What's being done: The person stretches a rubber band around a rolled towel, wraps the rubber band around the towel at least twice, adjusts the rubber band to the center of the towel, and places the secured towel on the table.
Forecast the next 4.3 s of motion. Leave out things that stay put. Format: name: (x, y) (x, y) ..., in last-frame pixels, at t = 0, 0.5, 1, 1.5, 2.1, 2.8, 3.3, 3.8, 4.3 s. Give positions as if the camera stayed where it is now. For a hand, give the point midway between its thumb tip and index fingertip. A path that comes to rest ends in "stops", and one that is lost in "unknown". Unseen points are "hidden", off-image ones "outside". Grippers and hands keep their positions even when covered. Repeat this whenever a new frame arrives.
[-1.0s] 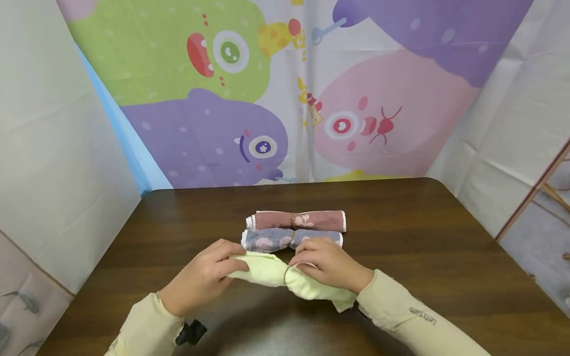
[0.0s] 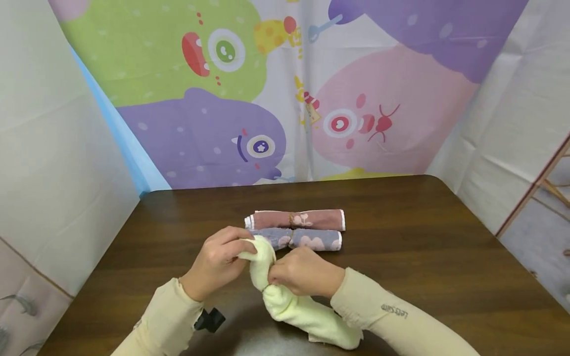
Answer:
rolled pale yellow towel: (274, 294) (281, 284) (287, 274) (285, 269) (292, 271) (286, 279) (288, 269) (285, 264) (285, 257)
thin tan rubber band: (266, 286) (276, 283) (290, 279) (288, 268) (293, 272) (290, 279) (288, 268) (286, 264) (285, 257)
left hand: (249, 246) (234, 230) (225, 226) (232, 221) (240, 232) (249, 228) (241, 227) (228, 221) (221, 221)
right hand: (275, 279) (296, 278) (299, 273) (294, 269) (298, 255) (289, 276) (298, 264) (309, 267) (333, 274)

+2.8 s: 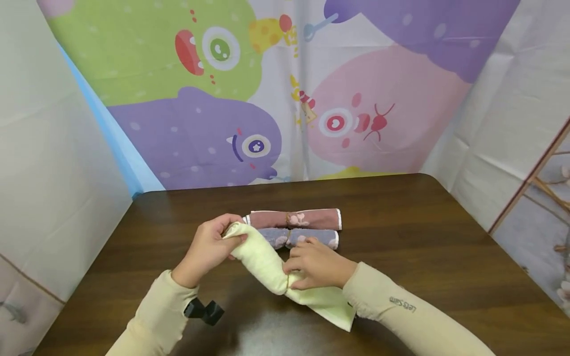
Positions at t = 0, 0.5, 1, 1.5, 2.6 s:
rolled pale yellow towel: (283, 280) (285, 270) (283, 265) (282, 257) hidden
thin tan rubber band: (288, 280) (285, 269) (284, 265) (282, 257) hidden
left hand: (245, 229) (238, 228) (224, 222) (217, 222) unknown
right hand: (287, 276) (296, 264) (306, 267) (331, 274) unknown

